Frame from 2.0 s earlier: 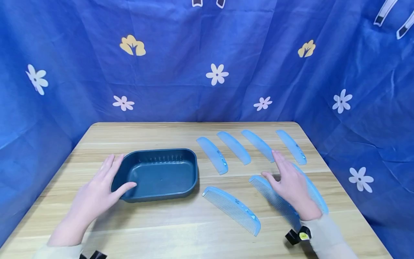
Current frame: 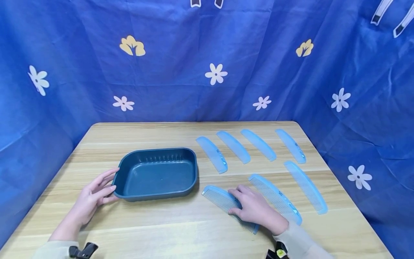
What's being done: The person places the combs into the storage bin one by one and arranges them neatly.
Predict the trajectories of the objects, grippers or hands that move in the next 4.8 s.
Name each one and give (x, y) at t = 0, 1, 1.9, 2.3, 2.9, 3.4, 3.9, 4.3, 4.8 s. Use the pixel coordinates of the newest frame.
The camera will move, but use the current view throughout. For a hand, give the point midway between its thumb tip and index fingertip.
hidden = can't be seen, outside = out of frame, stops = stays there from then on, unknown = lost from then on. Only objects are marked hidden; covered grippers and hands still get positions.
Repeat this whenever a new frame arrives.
translucent blue comb: (230, 206) (231, 206) (230, 197) (227, 188) (214, 178) (198, 175) (186, 173) (177, 170) (171, 168)
right hand: (217, 202) (217, 200) (218, 187) (216, 180) (203, 171) (186, 168) (174, 165) (165, 162) (158, 159)

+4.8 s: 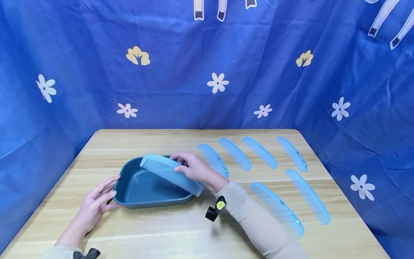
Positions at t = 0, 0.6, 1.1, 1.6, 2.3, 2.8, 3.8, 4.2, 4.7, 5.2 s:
translucent blue comb: (172, 173) (161, 177) (159, 189) (158, 193) stops
right hand: (159, 164) (147, 169) (142, 184) (145, 187) (153, 181) (160, 174) (182, 164) (193, 164) (207, 167) (220, 172)

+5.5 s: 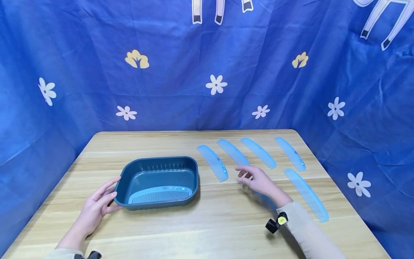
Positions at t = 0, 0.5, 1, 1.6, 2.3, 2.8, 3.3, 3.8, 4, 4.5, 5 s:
translucent blue comb: (270, 204) (270, 204) (270, 204) (270, 204) (279, 208) (281, 206) (281, 207) (281, 208) (281, 208) (279, 209) (275, 204)
right hand: (226, 175) (235, 178) (245, 183) (257, 190) (260, 196) (260, 197) (260, 198) (260, 197) (260, 196) (258, 192) (256, 188)

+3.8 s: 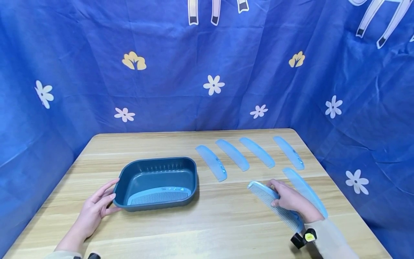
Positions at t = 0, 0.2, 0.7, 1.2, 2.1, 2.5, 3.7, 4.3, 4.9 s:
translucent blue comb: (276, 206) (277, 206) (274, 205) (269, 200) (262, 194) (257, 191) (245, 184) (236, 179) (228, 175)
right hand: (258, 196) (258, 195) (257, 191) (254, 187) (247, 181) (242, 180) (229, 173) (220, 169) (212, 166)

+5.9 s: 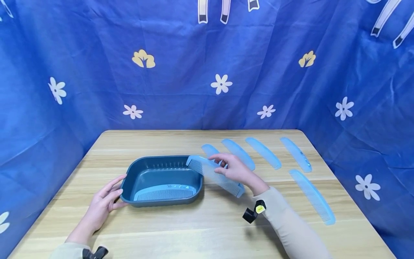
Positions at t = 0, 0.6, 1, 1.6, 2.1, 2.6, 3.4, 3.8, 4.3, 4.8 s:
translucent blue comb: (216, 175) (205, 173) (199, 170) (186, 162) (171, 161) (166, 165) (168, 176) stops
right hand: (200, 165) (189, 164) (183, 161) (171, 155) (158, 156) (152, 161) (150, 172) (152, 173) (155, 166) (158, 162)

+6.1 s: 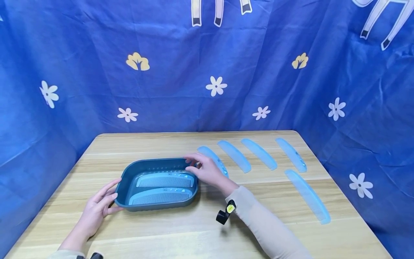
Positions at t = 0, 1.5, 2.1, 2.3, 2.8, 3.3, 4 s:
right hand: (173, 163) (200, 164) (214, 168) (218, 168) (229, 171) (241, 173) (258, 177)

